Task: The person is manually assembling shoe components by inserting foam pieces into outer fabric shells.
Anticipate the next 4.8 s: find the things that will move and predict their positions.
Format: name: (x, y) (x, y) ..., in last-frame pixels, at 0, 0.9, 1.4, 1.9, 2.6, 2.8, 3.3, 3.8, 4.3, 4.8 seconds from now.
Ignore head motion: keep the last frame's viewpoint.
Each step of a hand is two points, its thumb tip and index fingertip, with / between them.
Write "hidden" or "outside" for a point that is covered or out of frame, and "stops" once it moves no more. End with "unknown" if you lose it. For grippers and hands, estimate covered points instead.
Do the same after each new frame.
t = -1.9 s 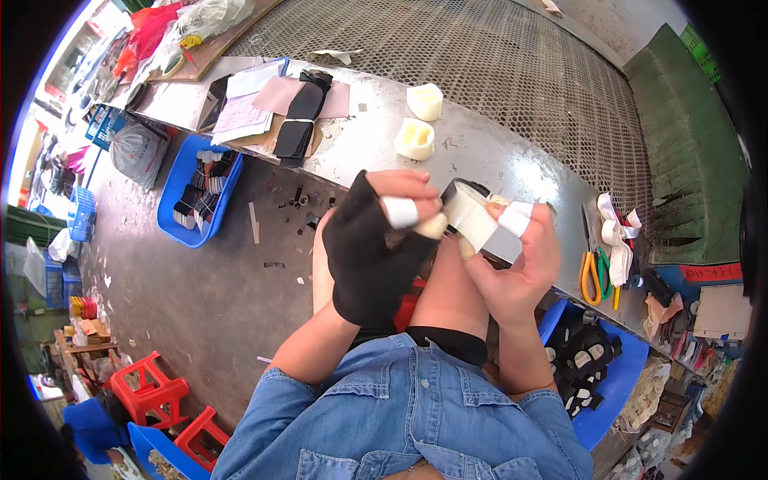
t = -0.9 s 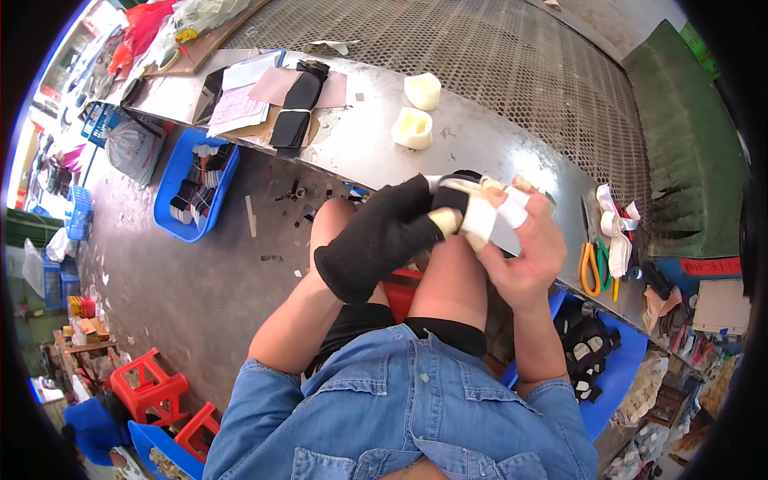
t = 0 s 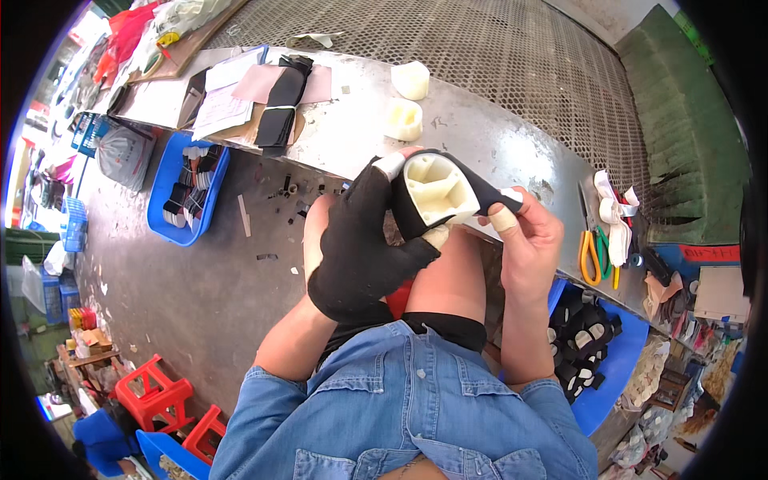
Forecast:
cream plastic heel block: (437, 191) (470, 187) (454, 191) (442, 190) (440, 194) (444, 178) (466, 189) stops
black fabric heel cover: (462, 174) (478, 160) (475, 176) (457, 183) (449, 191) (428, 182) (441, 202) stops
left hand: (440, 234)/(418, 159) (464, 225)/(456, 142) (437, 226)/(459, 156) (450, 229)/(450, 159) (448, 218)/(449, 169) (451, 211)/(431, 145) (467, 219)/(458, 142) (459, 215)/(452, 143) (470, 218)/(453, 145) (468, 215)/(456, 145)
right hand: (487, 209)/(486, 201) (481, 218)/(492, 186) (484, 217)/(489, 200) (469, 219)/(485, 197) (463, 203)/(470, 197) (456, 213)/(465, 174) (482, 199)/(484, 159) (455, 207)/(478, 149) (499, 186)/(469, 151) (485, 187)/(476, 153)

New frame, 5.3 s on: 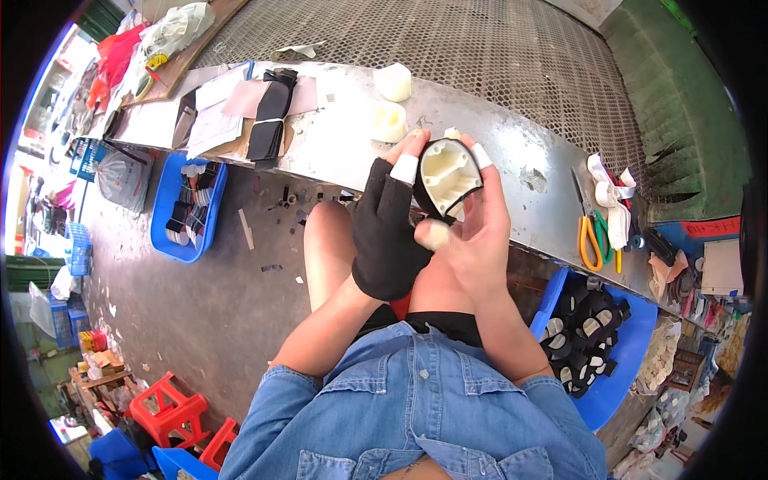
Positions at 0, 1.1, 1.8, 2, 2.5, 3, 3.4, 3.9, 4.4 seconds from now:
cream plastic heel block: (449, 178) (434, 231) (428, 209) (422, 206) (422, 196) (424, 195) (424, 204) (451, 163) (460, 170)
black fabric heel cover: (424, 196) (411, 221) (405, 202) (397, 201) (394, 194) (396, 195) (401, 199) (437, 190) (432, 180)
left hand: (450, 202)/(422, 133) (415, 226)/(441, 188) (393, 170)/(436, 175) (381, 166)/(437, 177) (373, 169)/(425, 173) (412, 188)/(411, 164) (389, 168)/(430, 173) (446, 201)/(427, 144) (439, 200)/(435, 143)
right hand: (424, 213)/(462, 141) (445, 204)/(423, 185) (446, 206)/(433, 175) (450, 209)/(432, 176) (434, 207)/(429, 160) (425, 211)/(427, 160) (457, 197)/(439, 160) (456, 195)/(469, 148) (475, 190)/(469, 150)

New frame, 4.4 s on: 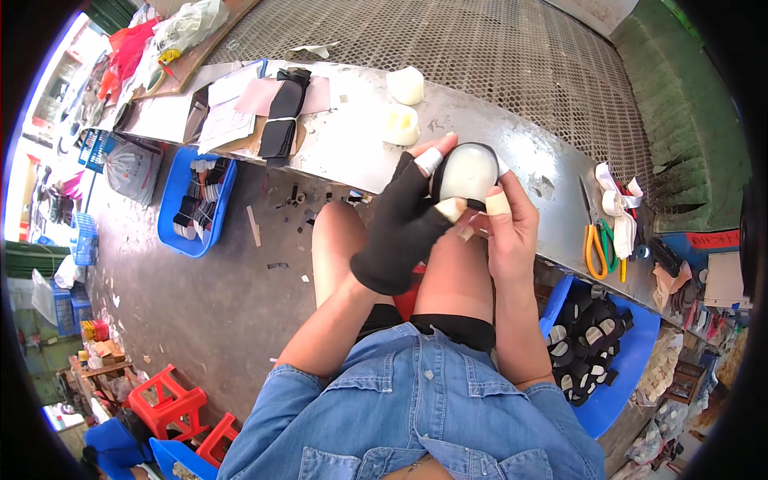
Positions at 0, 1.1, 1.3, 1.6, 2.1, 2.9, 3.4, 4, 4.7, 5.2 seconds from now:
cream plastic heel block: (468, 175) (478, 244) (476, 248) (471, 239) (472, 221) (470, 205) (473, 221) hidden hidden hidden
black fabric heel cover: (440, 184) (451, 237) (449, 242) (444, 236) (446, 230) (448, 219) (465, 200) hidden hidden hidden
banded bundle of black fabric pieces: (283, 116) (283, 116) (283, 116) (283, 116) (283, 116) (283, 116) (283, 116) (283, 116) (302, 139) (280, 150)
cream plastic heel block: (401, 125) (401, 125) (401, 125) (401, 125) (401, 125) (401, 125) (401, 125) (401, 125) (429, 131) (480, 133)
left hand: (447, 204)/(445, 147) (452, 272)/(481, 210) (445, 268)/(481, 211) (448, 261)/(477, 206) (458, 248)/(459, 189) (469, 236)/(449, 186) (452, 214)/(454, 183) (313, 158)/(300, 141) (297, 139)/(298, 140) (265, 165)/(279, 144)
right hand: (482, 194)/(478, 155) (502, 212)/(471, 214) (484, 224)/(464, 218) (485, 216)/(464, 206) (499, 195)/(467, 178) (489, 207)/(480, 165) (487, 216)/(473, 182) (613, 316)/(623, 299) (434, 145)/(444, 118) (391, 139)/(390, 127)

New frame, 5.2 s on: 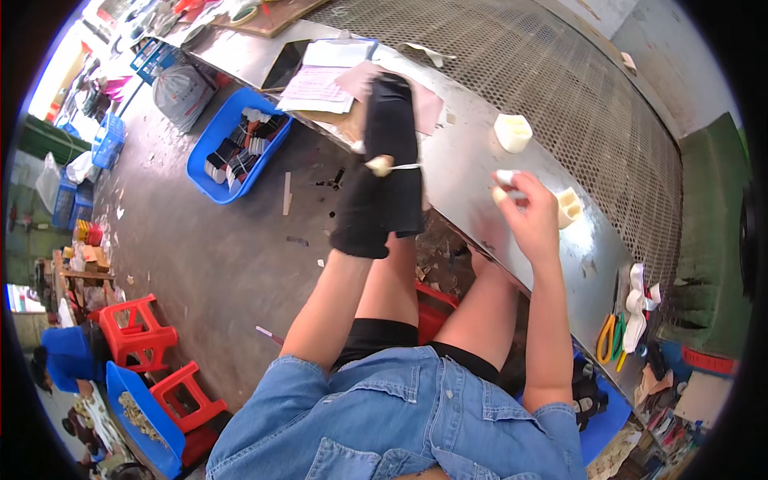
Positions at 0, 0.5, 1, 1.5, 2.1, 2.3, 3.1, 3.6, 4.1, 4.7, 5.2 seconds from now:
banded bundle of black fabric pieces: (392, 154) (254, 183) (333, 157) (492, 223) (476, 230) (450, 208) (450, 145) stops
dark fabric heel cover: hidden hidden hidden (522, 190) (515, 222) (591, 210) (549, 263) (532, 245) (518, 275) (518, 241) (477, 196)
black fabric piece: hidden hidden hidden hidden hidden hidden hidden hidden (550, 290) (594, 293) (616, 277)
white paper scrap: (432, 54) (430, 45) (387, 156) (348, 268) stops
left hand: (373, 161)/(387, 144) (216, 188)/(252, 158) (297, 153)/(356, 137) (476, 227)/(486, 209) (479, 231)/(485, 227) (455, 212)/(464, 196) (528, 273)/(527, 255) (523, 253)/(529, 232) (524, 269)/(526, 250) (493, 231)/(509, 217) (479, 207)/(483, 213)
right hand: (498, 190)/(498, 177) (430, 54)/(433, 48) (430, 162)/(424, 145) (496, 225)/(508, 215) (517, 227)/(516, 223) (622, 231)/(624, 233) (554, 263)/(559, 244) (557, 278)/(570, 267) (536, 270)/(537, 255) (601, 265)/(613, 245) (560, 223)/(587, 200)

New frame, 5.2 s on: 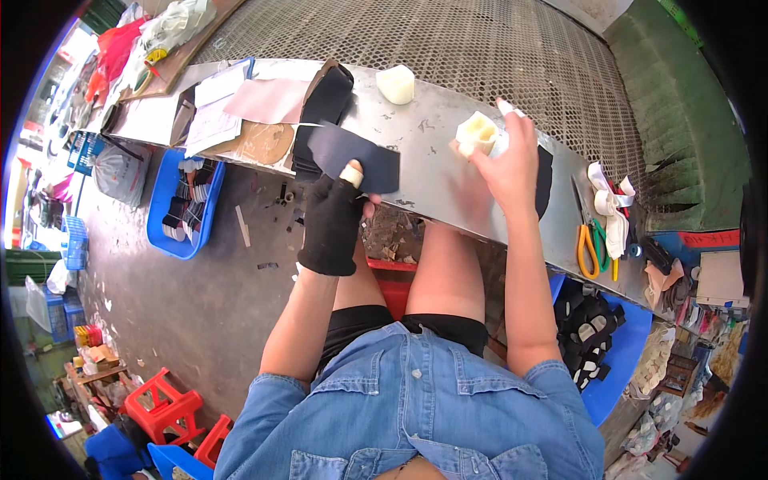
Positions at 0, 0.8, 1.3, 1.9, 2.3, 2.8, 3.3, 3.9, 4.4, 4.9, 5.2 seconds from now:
cream plastic heel block: (478, 136) (432, 228) (502, 197) (443, 240) (452, 243) (455, 197) (459, 202) (469, 194) (423, 205) (421, 200) (424, 186)
dark fabric heel cover: (354, 157) (381, 152) (389, 183) (386, 189) (385, 189) (420, 173) (436, 174) (440, 184) (444, 169) (464, 188) (457, 170)
left hand: (359, 166)/(369, 171) (365, 161)/(394, 158) (403, 188)/(425, 166) (394, 193)/(441, 173) (399, 194)/(458, 178) (396, 191)/(412, 166) (423, 206)/(420, 188) (416, 214)/(399, 141) (424, 235)/(425, 171) (421, 244)/(411, 166) (436, 231)/(397, 149)
right hand: (468, 147)/(488, 112) (434, 247)/(452, 199) (533, 202)/(484, 164) (443, 263)/(481, 235) (447, 269)/(489, 230) (465, 228)/(483, 197) (460, 228)/(481, 183) (460, 214)/(482, 173) (461, 226)/(523, 156) (505, 208)/(469, 175) (485, 205)/(485, 186)

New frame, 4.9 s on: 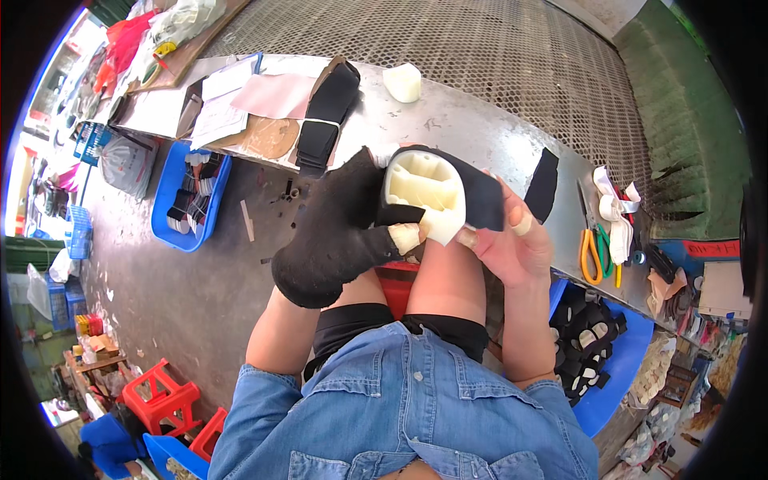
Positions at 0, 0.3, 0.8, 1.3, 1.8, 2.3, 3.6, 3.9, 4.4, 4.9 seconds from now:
cream plastic heel block: (426, 194) (430, 181) (453, 177) (446, 173) (442, 182) (430, 182) (457, 181) (459, 176) (455, 183) (453, 175)
dark fabric heel cover: (470, 186) (464, 167) (425, 204) (462, 149) (465, 164) (445, 175) (428, 189) stops
left hand: (424, 239)/(417, 161) (441, 228)/(404, 144) (456, 211)/(415, 133) (449, 219)/(439, 125) (433, 216)/(448, 143) (437, 214)/(441, 156) (448, 207)/(438, 133) (449, 209)/(432, 132) (456, 212)/(436, 136) (452, 204)/(432, 129)
right hand: (511, 208)/(475, 173) (491, 204)/(492, 185) (494, 205)/(500, 185) (475, 207)/(494, 164) (473, 201)/(476, 187) (459, 206)/(474, 194) (457, 195)/(474, 144) (447, 200)/(471, 138) (500, 178)/(471, 140) (470, 182)/(469, 140)

